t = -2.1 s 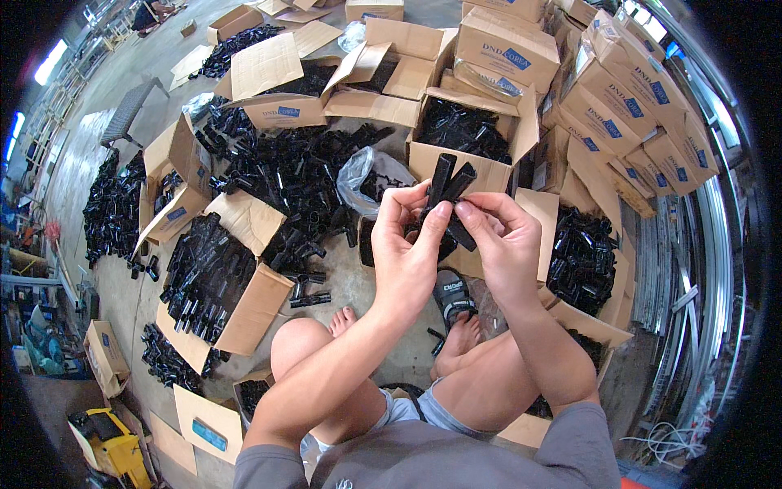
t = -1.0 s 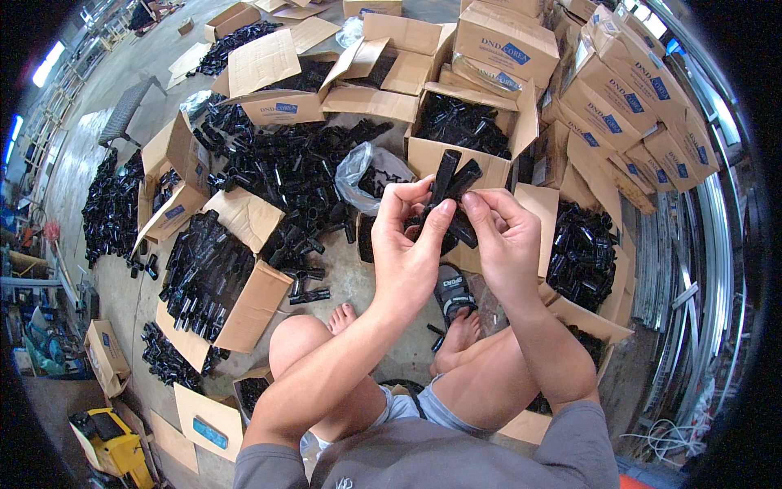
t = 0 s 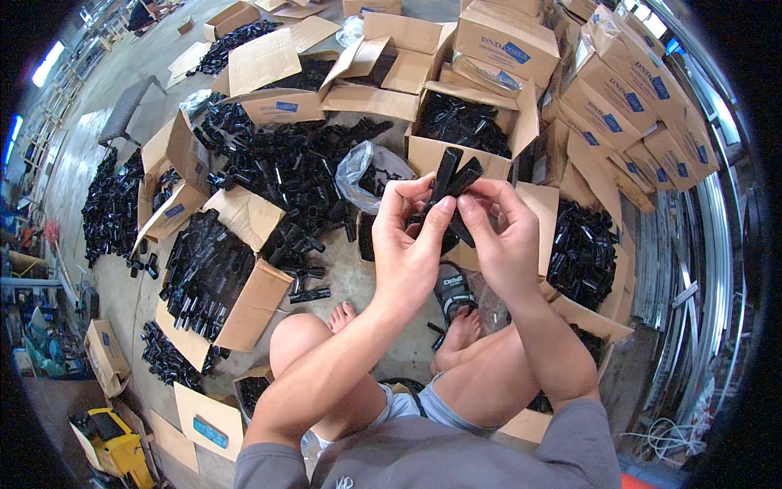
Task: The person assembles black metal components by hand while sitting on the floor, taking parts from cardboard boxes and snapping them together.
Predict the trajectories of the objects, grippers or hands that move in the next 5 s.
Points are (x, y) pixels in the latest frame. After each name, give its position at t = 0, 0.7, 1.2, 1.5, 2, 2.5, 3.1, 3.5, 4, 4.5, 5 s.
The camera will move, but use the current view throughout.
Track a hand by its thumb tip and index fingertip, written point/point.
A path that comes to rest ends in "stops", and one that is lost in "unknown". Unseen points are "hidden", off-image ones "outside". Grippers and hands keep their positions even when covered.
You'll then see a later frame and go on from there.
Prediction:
black metal pipe joint assembly: (451, 188) (440, 186) (461, 185) (467, 193) (465, 192) (380, 154) (362, 168) (381, 182) (422, 259) stops
left hand: (451, 201)/(436, 185) (424, 184)/(426, 179) (444, 209)/(432, 170) (462, 232)/(457, 194) (470, 244)/(477, 223) (386, 202)/(377, 184) (343, 216)/(336, 188) (356, 223)/(351, 198) (399, 267)/(399, 238) (402, 264)/(402, 234) (407, 260)/(404, 229)
right hand: (462, 203)/(466, 191) (477, 196)/(454, 180) (493, 191)/(490, 183) (505, 195)/(503, 187) (506, 203)/(506, 194) (432, 209)/(433, 205) (390, 247)/(392, 242) (420, 186)/(416, 183) (425, 244)/(423, 235) stops

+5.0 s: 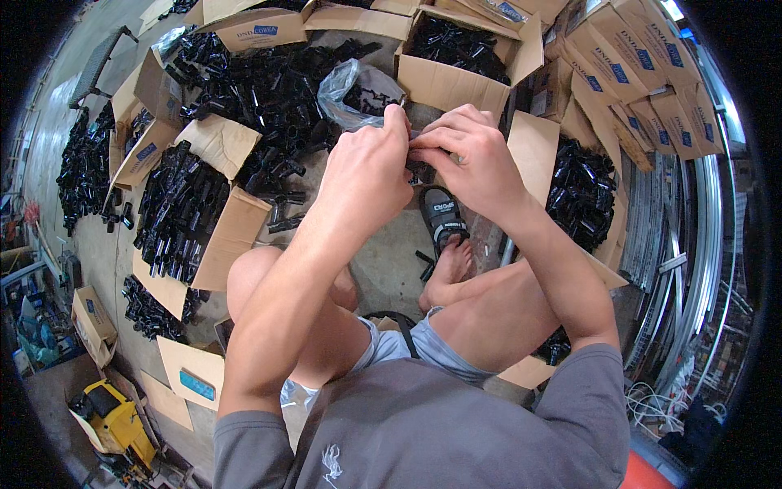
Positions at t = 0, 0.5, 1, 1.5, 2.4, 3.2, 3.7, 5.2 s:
black metal pipe joint assembly: (418, 169) (444, 101) (463, 90) (459, 88) (469, 103) (472, 105) (474, 116) (376, 43)
left hand: (400, 171)/(397, 134) (411, 153)/(400, 98) (441, 123)/(439, 102) (432, 115)/(436, 107) (437, 120)/(444, 120) (438, 124)/(458, 130) (449, 126)/(465, 139) (347, 77)/(394, 95)
right hand: (425, 151)/(421, 145) (505, 82)/(505, 65) (493, 97)/(476, 102) (486, 91)/(472, 105) (484, 109)/(481, 115) (479, 101)/(493, 107) (485, 112)/(500, 118) (392, 164)/(392, 168)

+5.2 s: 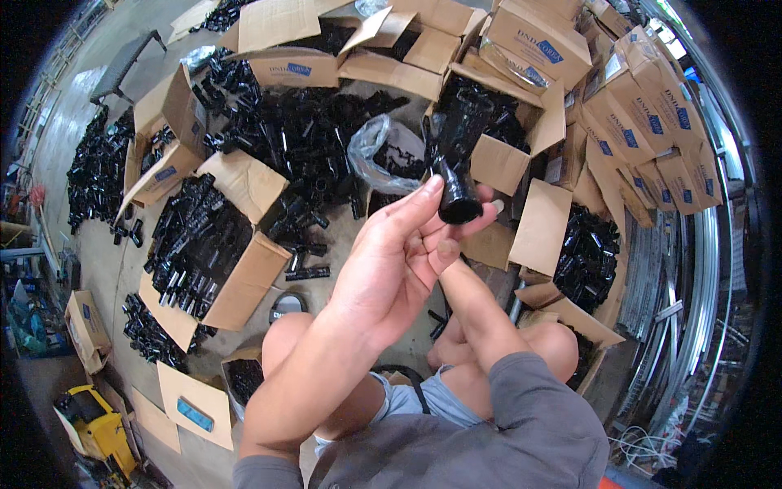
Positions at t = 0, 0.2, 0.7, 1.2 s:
black metal pipe joint assembly: (456, 149) (457, 144) (498, 143) (511, 150)
small metal nut: hidden hidden (514, 167) (525, 187)
left hand: (426, 179)/(466, 204) (432, 173)/(472, 180) (505, 197)/(511, 186) (519, 206)/(515, 179)
right hand: (413, 226)/(413, 229) (422, 208)/(422, 204) (521, 182)/(524, 172) (535, 192)/(534, 184)

